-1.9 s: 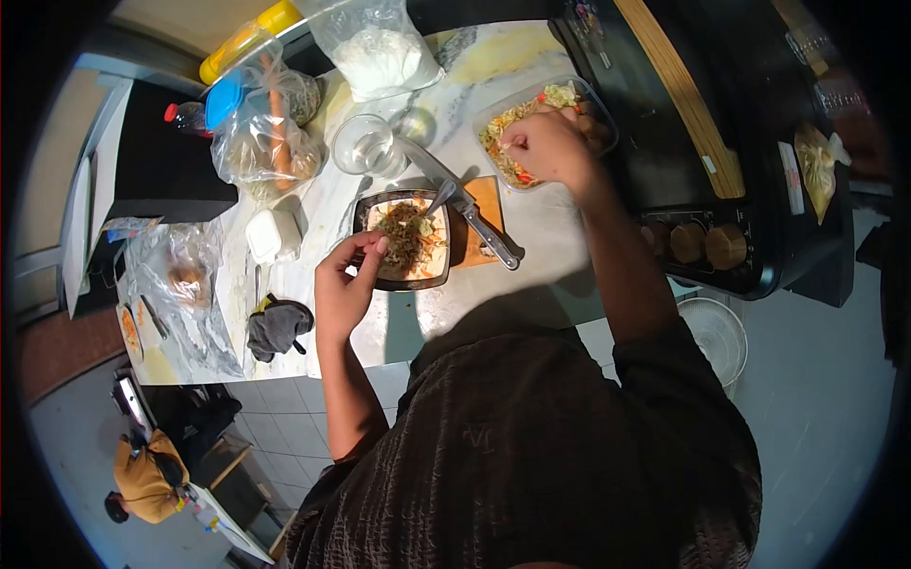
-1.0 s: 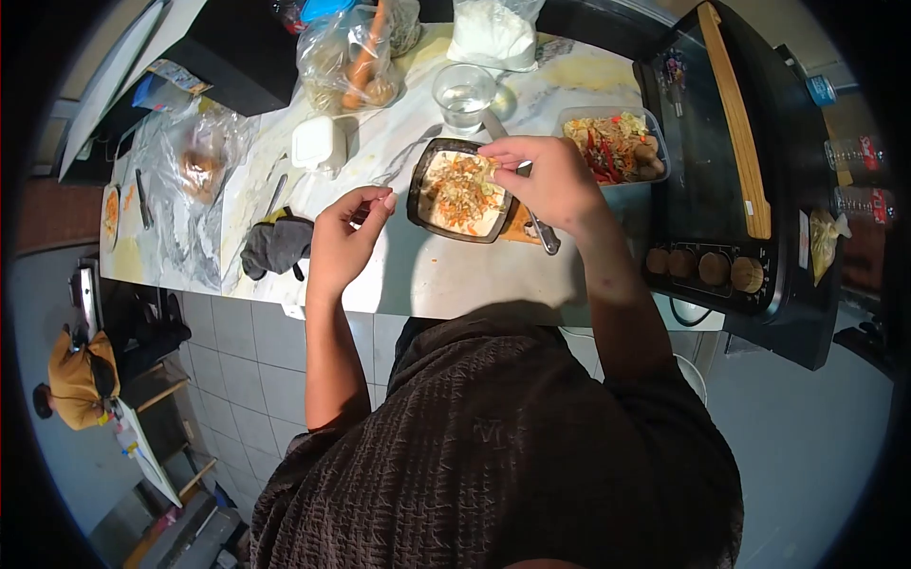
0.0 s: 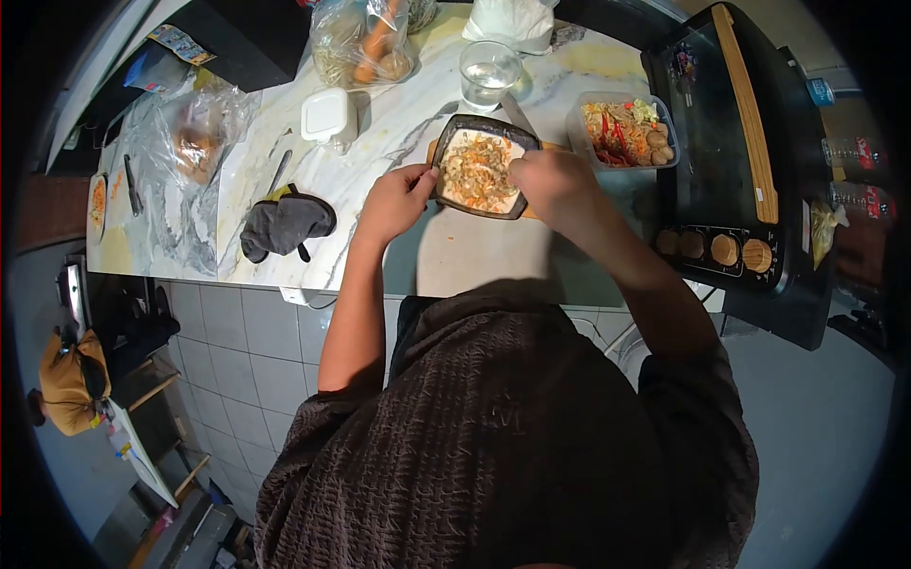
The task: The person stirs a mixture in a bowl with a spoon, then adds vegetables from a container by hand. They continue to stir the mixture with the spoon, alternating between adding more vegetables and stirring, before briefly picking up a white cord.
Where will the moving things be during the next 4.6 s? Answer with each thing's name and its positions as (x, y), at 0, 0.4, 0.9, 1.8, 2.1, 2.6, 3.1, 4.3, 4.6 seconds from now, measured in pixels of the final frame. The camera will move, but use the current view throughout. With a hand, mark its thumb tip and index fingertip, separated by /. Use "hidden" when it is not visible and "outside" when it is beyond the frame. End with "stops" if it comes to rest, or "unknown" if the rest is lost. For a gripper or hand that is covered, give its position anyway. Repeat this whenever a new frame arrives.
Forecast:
metal spoon: (503, 168) (530, 152) (512, 180) (529, 175) (514, 180) (527, 163) (530, 161) (527, 192) (528, 179)
left hand: (435, 167)/(434, 177) (436, 168)/(437, 182) (437, 171)/(438, 193) (442, 187)/(444, 204) (443, 186)/(446, 205) (440, 182)/(443, 202) (437, 180)/(436, 190) (441, 190)/(444, 203) (442, 189)/(444, 202)
right hand: (520, 182)/(526, 181) (551, 158)/(554, 162) (529, 190)/(536, 195) (544, 177)/(547, 189) (529, 203)/(534, 207) (545, 183)/(551, 182) (546, 174)/(555, 176) (548, 187)/(562, 193) (542, 181)/(549, 192)

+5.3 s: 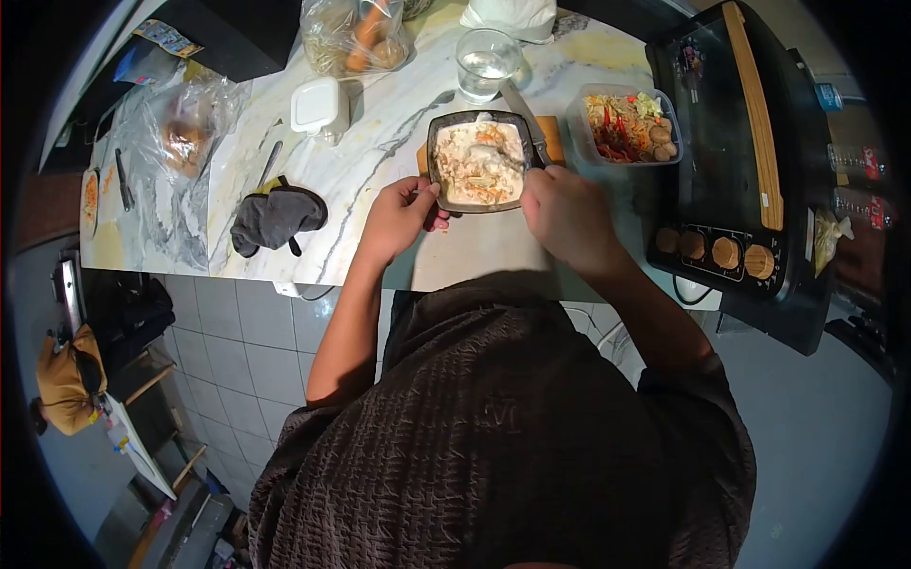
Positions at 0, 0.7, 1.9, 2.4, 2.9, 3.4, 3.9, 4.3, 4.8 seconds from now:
metal spoon: (505, 161) (500, 159) (511, 127) (519, 190) (498, 179) (482, 140) (501, 142) (494, 164) (499, 158)
right hand: (530, 189)/(538, 194) (523, 169)/(532, 176) (547, 145)/(555, 149) (534, 188)/(542, 199) (519, 199)/(528, 203) (504, 158)/(501, 155) (532, 167)/(532, 167) (525, 186)/(531, 189) (523, 167)/(535, 170)

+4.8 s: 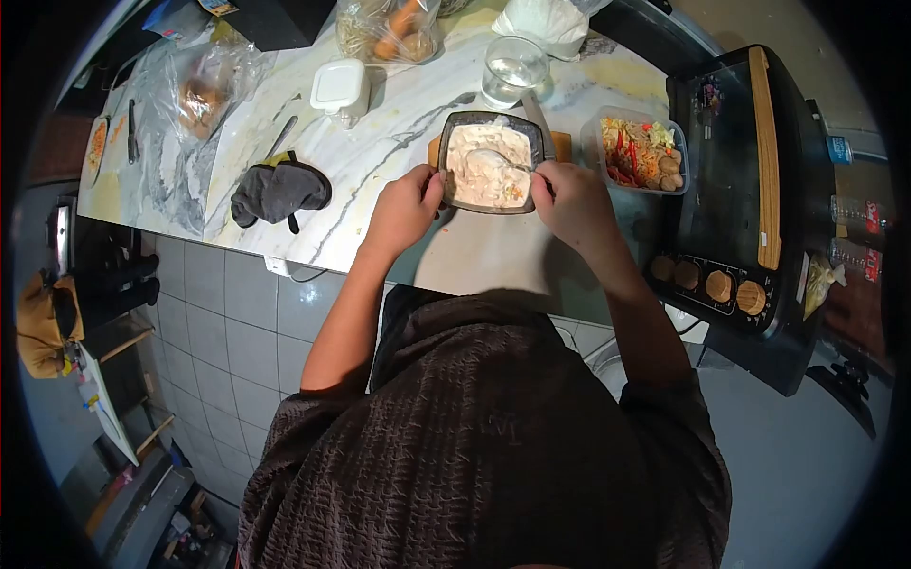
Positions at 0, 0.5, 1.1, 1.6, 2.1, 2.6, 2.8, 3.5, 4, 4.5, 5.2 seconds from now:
metal spoon: (512, 164) (513, 167) (527, 165) (527, 185) (535, 158) (528, 203) (531, 192) (549, 177) (521, 201) (530, 200) (531, 175)
left hand: (441, 174)/(435, 182) (443, 174)/(435, 185) (443, 173)/(434, 185) (442, 172)/(433, 185) (443, 172)/(439, 186) (445, 178)/(443, 190) (455, 188)/(451, 200) (441, 150)/(435, 158) (431, 183)/(423, 197) stops
right hand: (535, 176)/(545, 181) (540, 157)/(556, 187) (549, 186)/(559, 193) (547, 194)/(540, 208) (552, 185)/(561, 191) (546, 213)/(548, 225) (547, 201)/(543, 209) (557, 204)/(561, 207) (536, 225)/(541, 226) (540, 216)/(544, 220) (548, 198)/(552, 201)

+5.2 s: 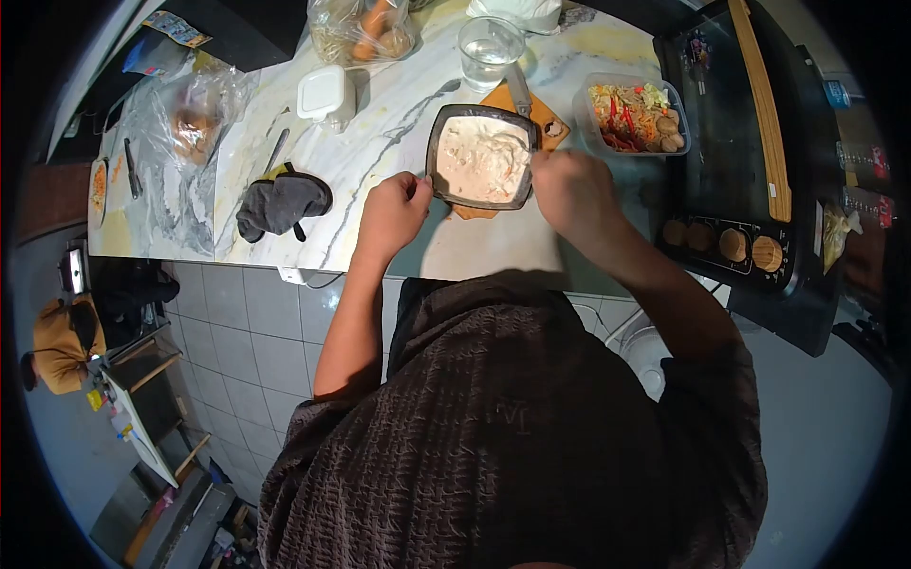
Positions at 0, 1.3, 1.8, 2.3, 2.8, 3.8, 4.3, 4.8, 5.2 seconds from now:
metal spoon: (524, 152) (523, 149) (525, 171) (501, 143) (519, 130) (522, 131) (526, 171) (528, 183) (530, 144)
right hand: (544, 173)/(548, 176) (542, 167)/(547, 168) (543, 191)/(551, 192) (529, 161)/(528, 160) (551, 148)/(552, 147) (555, 151)/(553, 144) (562, 192)/(562, 196) (556, 203)/(559, 204) (552, 164)/(556, 162)

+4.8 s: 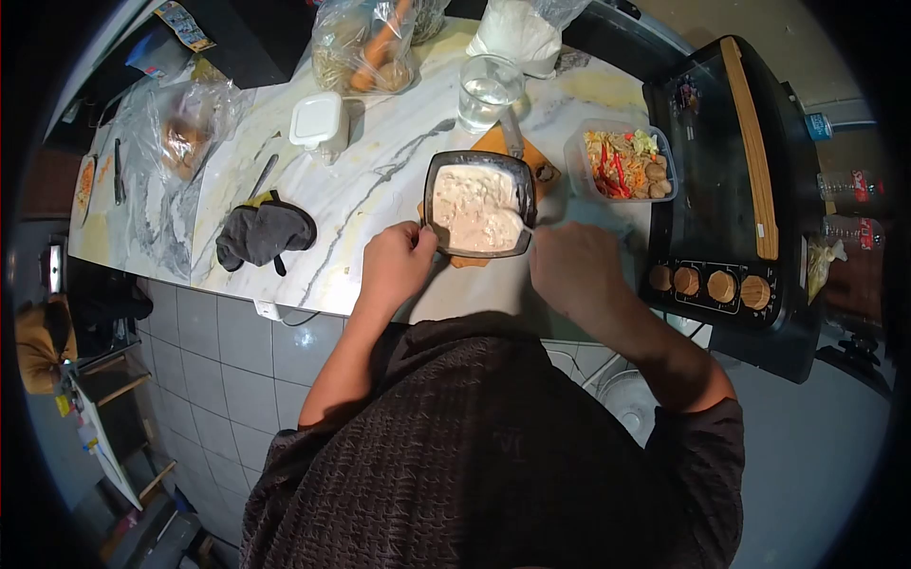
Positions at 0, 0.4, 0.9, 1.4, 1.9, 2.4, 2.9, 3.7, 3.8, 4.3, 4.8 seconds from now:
metal spoon: (522, 229) (527, 189) (525, 202) (516, 197) (500, 187) (510, 217) (525, 195) (504, 218) (503, 223) (527, 204) (519, 233)
left hand: (429, 226)/(419, 245) (428, 225)/(417, 246) (430, 227)/(417, 249) (418, 223)/(411, 249) (428, 227)/(414, 244) (423, 219)/(414, 244) (427, 225)/(415, 248) (419, 209)/(419, 237) (422, 211)/(418, 235) (429, 215)/(417, 243) (429, 215)/(421, 247)
right hand: (550, 250)/(552, 251) (548, 210)/(551, 208) (550, 214)/(550, 217) (540, 226)/(550, 231) (526, 211)/(534, 217) (538, 239)/(547, 243) (552, 227)/(559, 234) (538, 244)/(537, 246) (531, 248)/(535, 252) (547, 237)/(548, 237) (535, 251)/(532, 260)

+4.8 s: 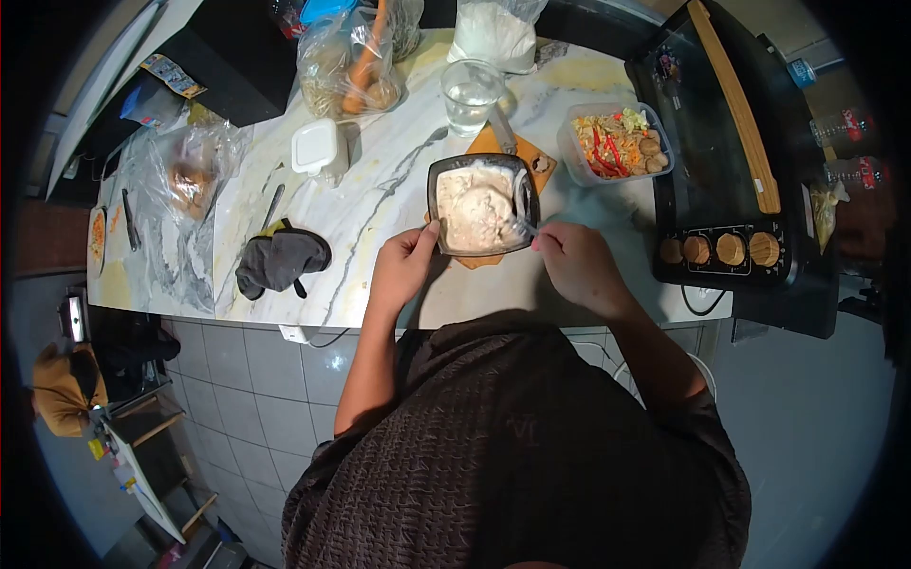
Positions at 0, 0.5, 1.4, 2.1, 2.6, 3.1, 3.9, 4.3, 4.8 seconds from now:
metal spoon: (522, 226) (520, 210) (483, 198) (525, 185) (506, 218) (524, 175) (496, 225) (525, 191) (509, 221)
right hand: (540, 240)/(539, 251) (538, 247)/(546, 246) (512, 214)/(513, 213) (545, 204)/(552, 205) (537, 234)/(544, 239) (547, 196)/(548, 196) (523, 251)/(533, 253) (540, 206)/(548, 213) (535, 241)/(541, 242)

